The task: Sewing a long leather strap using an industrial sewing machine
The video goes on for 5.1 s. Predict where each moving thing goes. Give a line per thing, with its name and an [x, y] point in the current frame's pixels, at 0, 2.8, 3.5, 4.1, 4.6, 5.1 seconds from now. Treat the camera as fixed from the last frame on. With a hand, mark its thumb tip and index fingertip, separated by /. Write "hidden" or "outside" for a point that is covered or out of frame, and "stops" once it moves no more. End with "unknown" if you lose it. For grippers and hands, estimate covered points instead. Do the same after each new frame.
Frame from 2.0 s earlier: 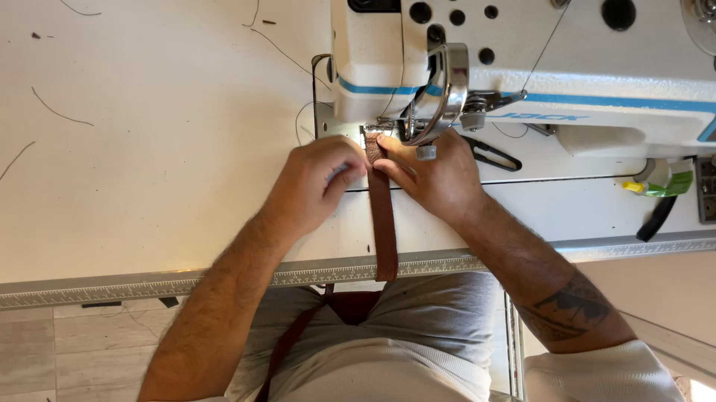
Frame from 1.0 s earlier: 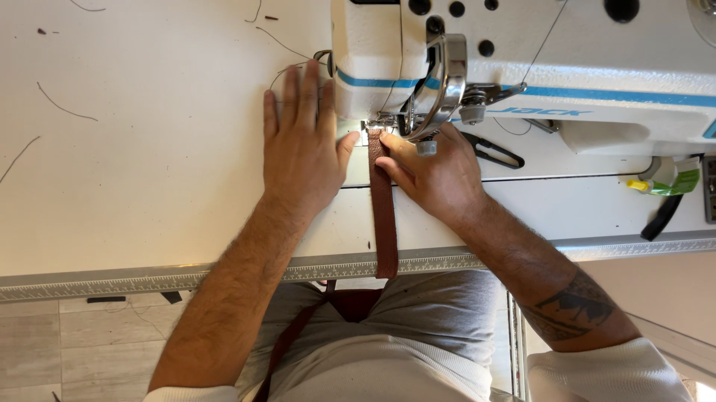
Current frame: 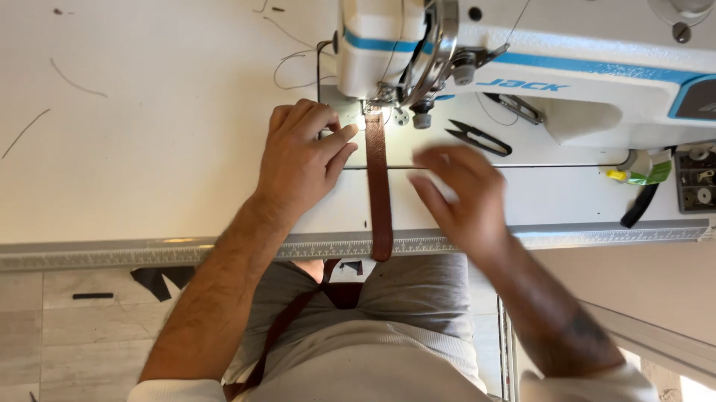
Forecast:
left hand: [353, 139]/[351, 136] [387, 171]/[379, 146] [386, 166]/[380, 142] stops
right hand: [411, 174]/[407, 159] [702, 153]/[708, 134] [397, 149]/[404, 121] [389, 149]/[406, 116] [389, 150]/[405, 118] [391, 150]/[402, 128]

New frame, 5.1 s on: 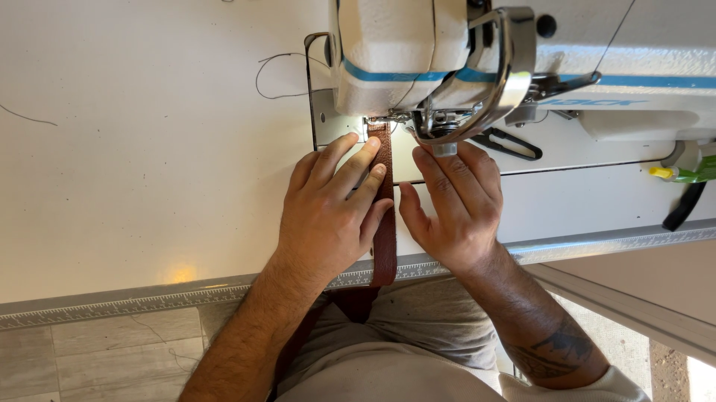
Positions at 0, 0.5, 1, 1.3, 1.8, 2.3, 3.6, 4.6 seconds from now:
left hand: [393, 193]/[384, 168] [393, 194]/[383, 160] [378, 189]/[378, 177] [380, 190]/[376, 179] [381, 187]/[375, 170] [382, 187]/[373, 163] [393, 228]/[384, 197] [339, 78]/[341, 75]
right hand: [403, 178]/[415, 150] [403, 175]/[413, 149] [386, 190]/[377, 176] [387, 186]/[376, 173] [383, 185]/[374, 166] [382, 181]/[371, 155] [384, 179]/[378, 157] [385, 172]/[377, 154]

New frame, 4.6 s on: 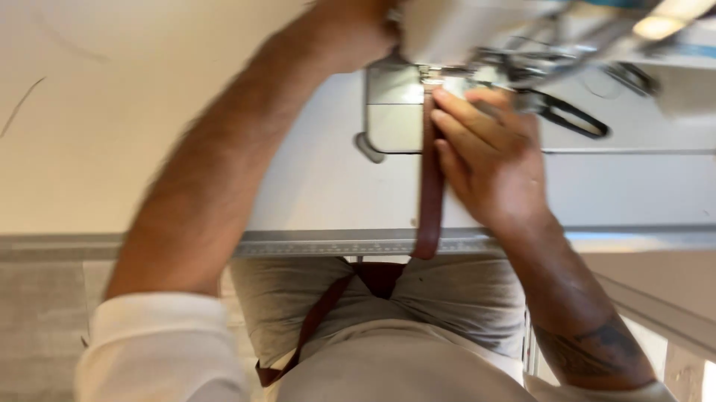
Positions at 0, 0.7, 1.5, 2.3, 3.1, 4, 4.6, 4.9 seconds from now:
long brown leather strap: [431, 201] [415, 189] [429, 197] [437, 209] stops
left hand: [393, 34]/[396, 30] [406, 31]/[423, 35] unknown
right hand: [440, 134]/[433, 114] [427, 127]/[422, 114] [441, 135]/[435, 116] [442, 148]/[434, 124] [449, 137]/[433, 118] [450, 140]/[437, 122] [451, 128]/[436, 114] [447, 140]/[439, 124]

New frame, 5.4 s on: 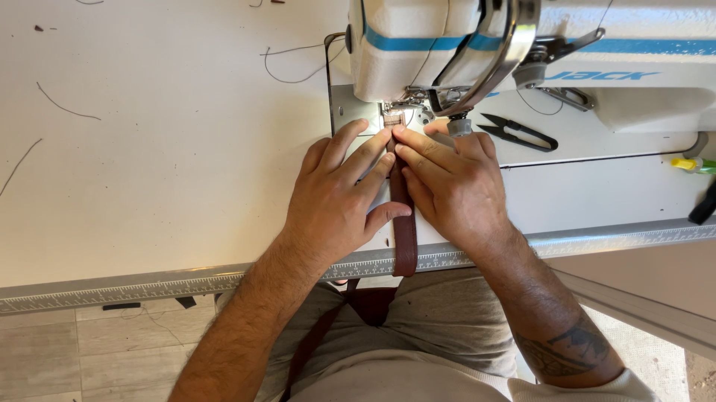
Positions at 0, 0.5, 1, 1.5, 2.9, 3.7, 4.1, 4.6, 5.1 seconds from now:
left hand: [416, 207]/[392, 150] [417, 214]/[388, 163] [418, 213]/[391, 166] [420, 215]/[391, 147] [421, 218]/[393, 163] [421, 217]/[392, 171] [422, 215]/[391, 153] [424, 223]/[393, 169] [423, 211]/[392, 149]

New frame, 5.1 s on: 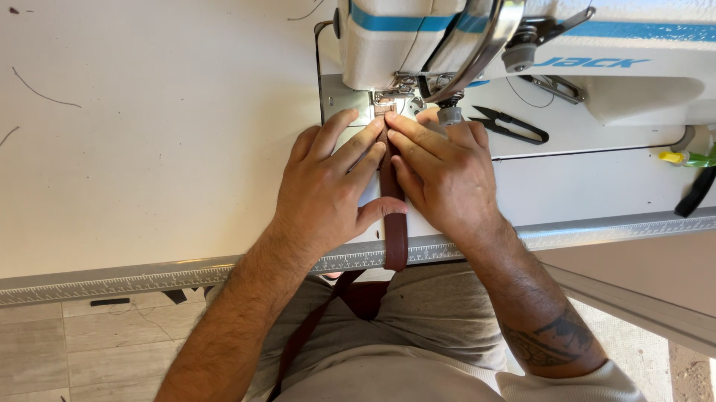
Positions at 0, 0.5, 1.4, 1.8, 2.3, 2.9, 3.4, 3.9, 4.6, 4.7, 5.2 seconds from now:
long brown leather strap: [395, 230] [395, 237] [394, 232] [396, 234] [394, 235] [388, 242] [398, 245] [411, 290] [392, 258] stops
left hand: [414, 204]/[383, 141] [413, 223]/[384, 163] [414, 208]/[383, 139] [416, 218]/[384, 160] [414, 213]/[382, 146] [352, 210]/[361, 198] [339, 301]/[323, 265] [377, 347]/[385, 330] [396, 288]/[405, 297] [399, 286]/[404, 290] [402, 286]/[403, 278]
right hand: [398, 150]/[388, 135] [397, 159]/[390, 150] [401, 145]/[387, 134] [398, 159]/[388, 150] [398, 153]/[388, 139] [421, 178]/[412, 175] [382, 282]/[393, 275] [426, 336]/[412, 333] [402, 316]/[394, 321] [398, 314]/[396, 324] [404, 243]/[401, 223]

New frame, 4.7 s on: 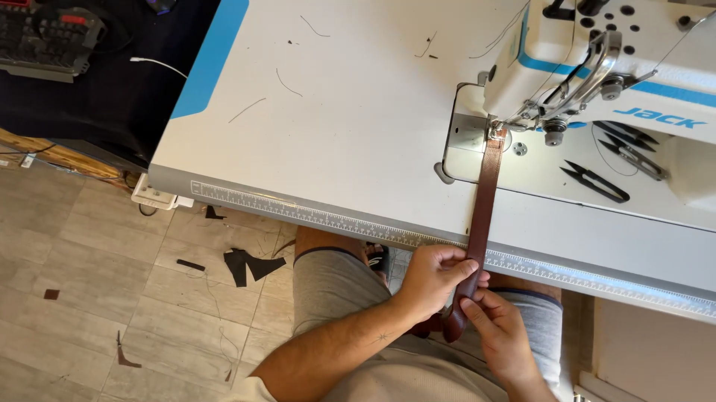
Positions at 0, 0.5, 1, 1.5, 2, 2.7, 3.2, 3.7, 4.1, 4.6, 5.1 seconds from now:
left hand: [476, 263]/[479, 269] [474, 273]/[476, 268] [470, 266]/[465, 268] [482, 197]/[486, 172] [480, 196]/[484, 170] [484, 181]/[488, 158] [476, 199]/[484, 180] [478, 196]/[485, 176] [482, 185]/[487, 168] [483, 192]/[490, 167] [487, 216]/[484, 188]
right hand: [463, 300]/[459, 309] [494, 219]/[495, 204] [481, 203]/[486, 187] [483, 200]/[491, 180] [484, 196]/[492, 176] [489, 180]/[494, 164] [487, 186]/[490, 172] [487, 188]/[491, 174] [488, 179]/[494, 166] [491, 174]/[492, 158] [489, 203]/[492, 191]

